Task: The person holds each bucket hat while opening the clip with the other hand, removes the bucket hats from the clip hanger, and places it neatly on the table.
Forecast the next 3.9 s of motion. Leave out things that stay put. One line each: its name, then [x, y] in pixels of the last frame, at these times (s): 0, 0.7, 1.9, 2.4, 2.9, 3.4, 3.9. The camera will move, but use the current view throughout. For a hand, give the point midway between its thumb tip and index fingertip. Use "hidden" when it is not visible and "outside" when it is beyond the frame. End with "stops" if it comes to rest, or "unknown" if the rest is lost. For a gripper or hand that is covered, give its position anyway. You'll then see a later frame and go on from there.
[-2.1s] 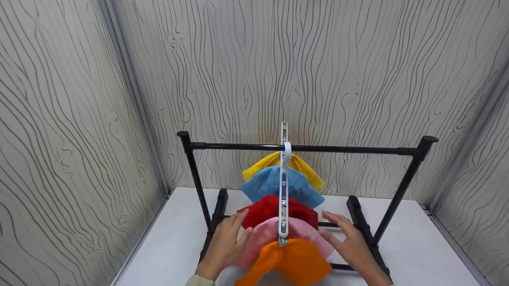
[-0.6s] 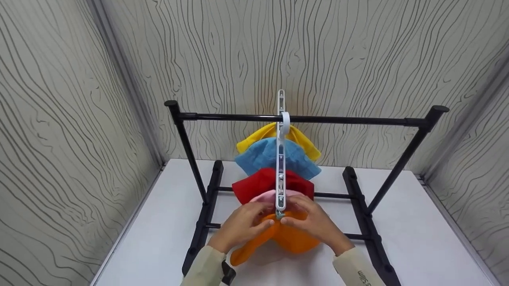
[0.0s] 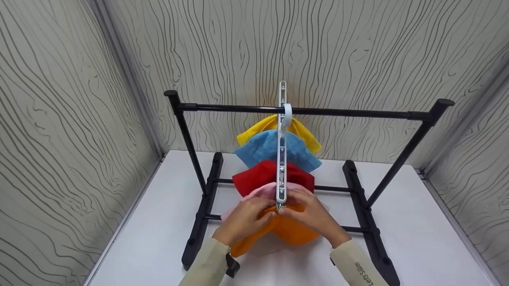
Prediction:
orange bucket hat: [280, 227] [280, 230] [276, 237] [276, 238] [275, 238] [268, 245] [259, 245]
left hand: [285, 217] [285, 218] [280, 225] [279, 227] [274, 229] [266, 231] [260, 233]
right hand: [284, 208] [284, 208] [283, 210] [282, 209] [285, 208] [291, 212] [309, 206]

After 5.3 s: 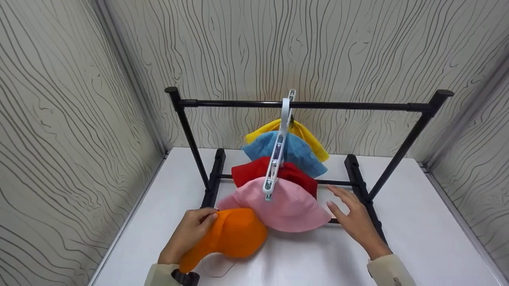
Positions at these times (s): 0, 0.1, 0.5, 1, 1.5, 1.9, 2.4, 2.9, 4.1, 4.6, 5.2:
orange bucket hat: [229, 234] [227, 234] [219, 232] [212, 226] [205, 222] [198, 219] [189, 221] [184, 228] [182, 232] stops
left hand: [227, 222] [225, 222] [216, 221] [204, 216] [193, 208] [181, 206] [169, 209] [163, 219] [160, 236] [162, 243] [164, 238]
right hand: [334, 202] [334, 202] [336, 203] [338, 202] [339, 203] [342, 205] [342, 207] [342, 209] [340, 215] stops

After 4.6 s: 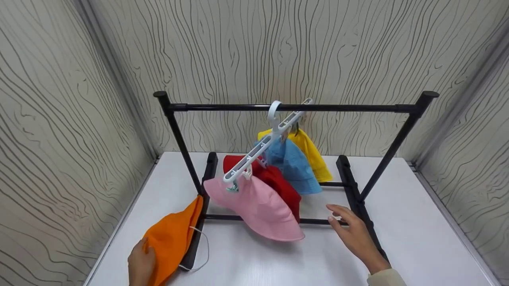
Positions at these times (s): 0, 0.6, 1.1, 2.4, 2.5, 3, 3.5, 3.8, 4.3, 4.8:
orange bucket hat: [171, 240] [171, 240] [161, 248] stops
left hand: [154, 250] [155, 246] [163, 235] [207, 208] [208, 206] [218, 194] [227, 186] [232, 181] [238, 178] [243, 183]
right hand: [333, 218] [333, 219] [333, 220] [332, 219] [331, 218] [329, 214] [321, 207] [317, 203] [310, 197] [307, 195]

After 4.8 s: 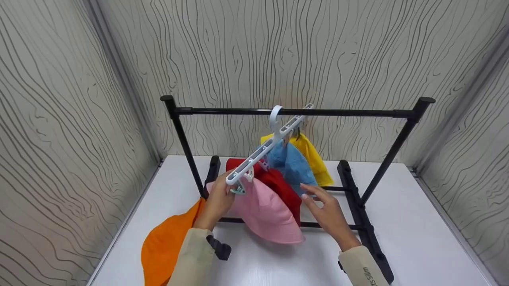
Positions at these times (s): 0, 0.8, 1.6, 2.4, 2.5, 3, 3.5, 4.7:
pink bucket hat: [262, 210] [262, 210] [274, 212] [272, 214] [272, 214] [274, 215] stops
left hand: [245, 185] [254, 186] [263, 191] [276, 194] [277, 193] [279, 194] [283, 194] [284, 195]
right hand: [308, 197] [303, 194] [291, 187] [285, 187] [284, 188] [283, 186] [285, 185] [288, 184]

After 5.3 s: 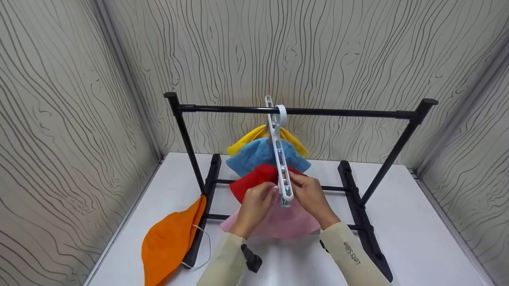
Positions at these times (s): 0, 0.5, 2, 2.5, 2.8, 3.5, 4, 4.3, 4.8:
pink bucket hat: [277, 218] [277, 218] [277, 220] [276, 221] [276, 223] [276, 225] [276, 226] [275, 228] [274, 230]
left hand: [285, 195] [285, 196] [285, 201] [284, 202] [283, 203] [280, 207] [279, 209] [280, 212] [276, 214]
right hand: [290, 182] [290, 182] [290, 183] [291, 185] [291, 186] [295, 184] [299, 191] [303, 193] [307, 196]

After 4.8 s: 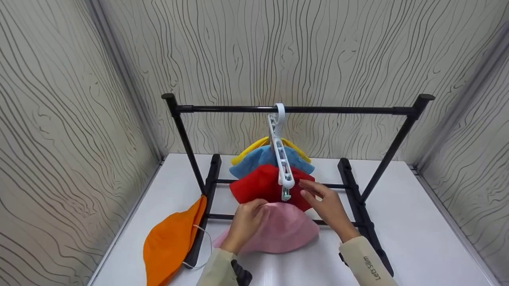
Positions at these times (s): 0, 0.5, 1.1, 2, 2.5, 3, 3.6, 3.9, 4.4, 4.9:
pink bucket hat: [274, 228] [270, 231] [262, 238] [252, 242] [247, 244] [242, 243] stops
left hand: [277, 212] [268, 214] [258, 216] [244, 217] [236, 218] [228, 216] [226, 216] [225, 217] stops
right hand: [307, 194] [309, 197] [313, 201] [316, 204] [318, 206] [320, 209] [321, 211] [322, 212] stops

